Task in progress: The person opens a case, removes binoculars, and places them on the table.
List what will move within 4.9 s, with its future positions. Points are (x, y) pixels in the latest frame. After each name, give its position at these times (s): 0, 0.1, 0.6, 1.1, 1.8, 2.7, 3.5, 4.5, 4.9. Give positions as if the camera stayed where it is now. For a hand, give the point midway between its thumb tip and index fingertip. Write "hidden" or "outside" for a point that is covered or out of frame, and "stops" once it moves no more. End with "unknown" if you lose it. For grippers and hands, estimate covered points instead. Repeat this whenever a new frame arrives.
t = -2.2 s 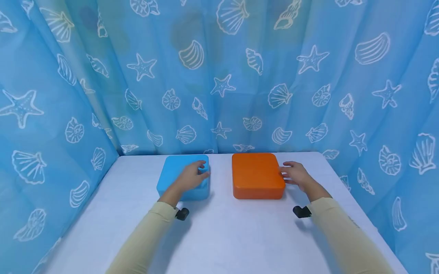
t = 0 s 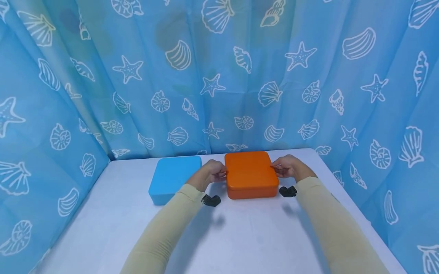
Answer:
orange square lid: (250, 170) (250, 169) (250, 169) (251, 168) (251, 184) (255, 201) (261, 226) (261, 233) (261, 233)
left hand: (229, 167) (229, 167) (229, 169) (229, 166) (228, 181) (229, 198) (233, 223) (235, 230) (234, 223)
right hand: (272, 163) (272, 164) (272, 164) (272, 163) (274, 174) (279, 190) (285, 213) (285, 220) (286, 216)

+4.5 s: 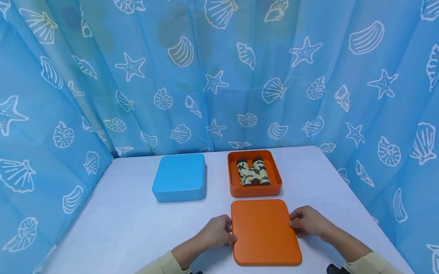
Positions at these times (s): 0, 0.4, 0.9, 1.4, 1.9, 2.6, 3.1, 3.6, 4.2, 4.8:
camouflage binoculars: (253, 173) (253, 173) (253, 173) (253, 173) (250, 173) (248, 172) (252, 166) (264, 164) (281, 160) (305, 163)
left hand: (239, 229) (237, 222) (237, 177) (241, 170) stops
right hand: (289, 219) (290, 214) (270, 177) (255, 171) (249, 173) (250, 170) (255, 163) (265, 160) (283, 157) (305, 160)

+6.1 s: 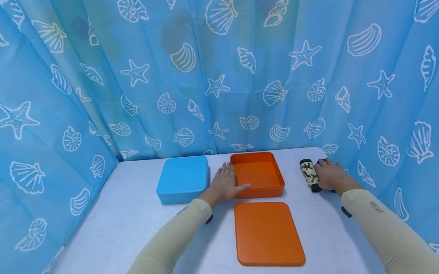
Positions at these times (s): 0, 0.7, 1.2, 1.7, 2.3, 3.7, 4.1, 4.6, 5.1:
left hand: (244, 173) (237, 168) (196, 167) (166, 168) (166, 168) (168, 167) (169, 168) (170, 171) (172, 170)
right hand: (316, 174) (302, 168) (261, 160) (222, 164) (212, 165) (216, 167) (215, 168) (215, 170) (215, 166)

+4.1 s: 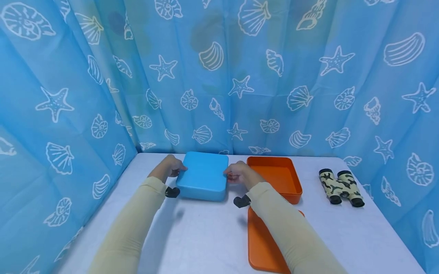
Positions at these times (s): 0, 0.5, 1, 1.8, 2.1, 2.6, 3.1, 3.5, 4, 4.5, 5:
blue square lid: (203, 171) (204, 172) (204, 173) (206, 173) (205, 173) (204, 173) (200, 185) (196, 201) (195, 220) (194, 232) (193, 231)
blue square box: (203, 184) (204, 184) (205, 186) (207, 182) (208, 182) (210, 178) stops
left hand: (186, 164) (187, 167) (189, 167) (191, 163) (190, 163) (189, 163) (185, 174) (180, 187) (178, 202) (177, 212) (178, 212)
right hand: (232, 169) (232, 170) (232, 167) (232, 167) (232, 166) (231, 166) (229, 173) (227, 186) (228, 203) (226, 214) (226, 215)

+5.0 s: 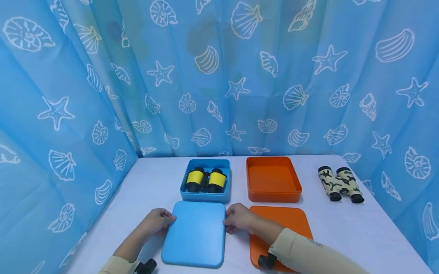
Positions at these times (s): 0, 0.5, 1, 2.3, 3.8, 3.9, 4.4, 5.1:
left hand: (179, 214) (181, 217) (180, 213) (195, 175) unknown
right hand: (226, 216) (227, 216) (227, 208) (206, 176) stops

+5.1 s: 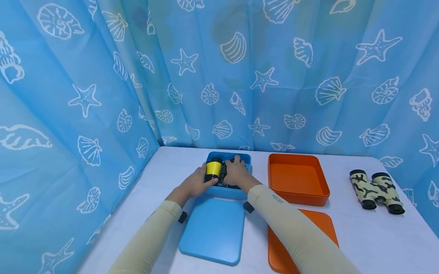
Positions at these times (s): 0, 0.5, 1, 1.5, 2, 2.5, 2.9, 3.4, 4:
yellow and black binoculars: (222, 171) (222, 171) (226, 163) (247, 161) (277, 165) (311, 174) (340, 189) (371, 212) (389, 228)
right hand: (227, 170) (225, 171) (229, 162) (249, 159) (280, 163) (313, 173) (342, 188) (370, 209) (389, 226)

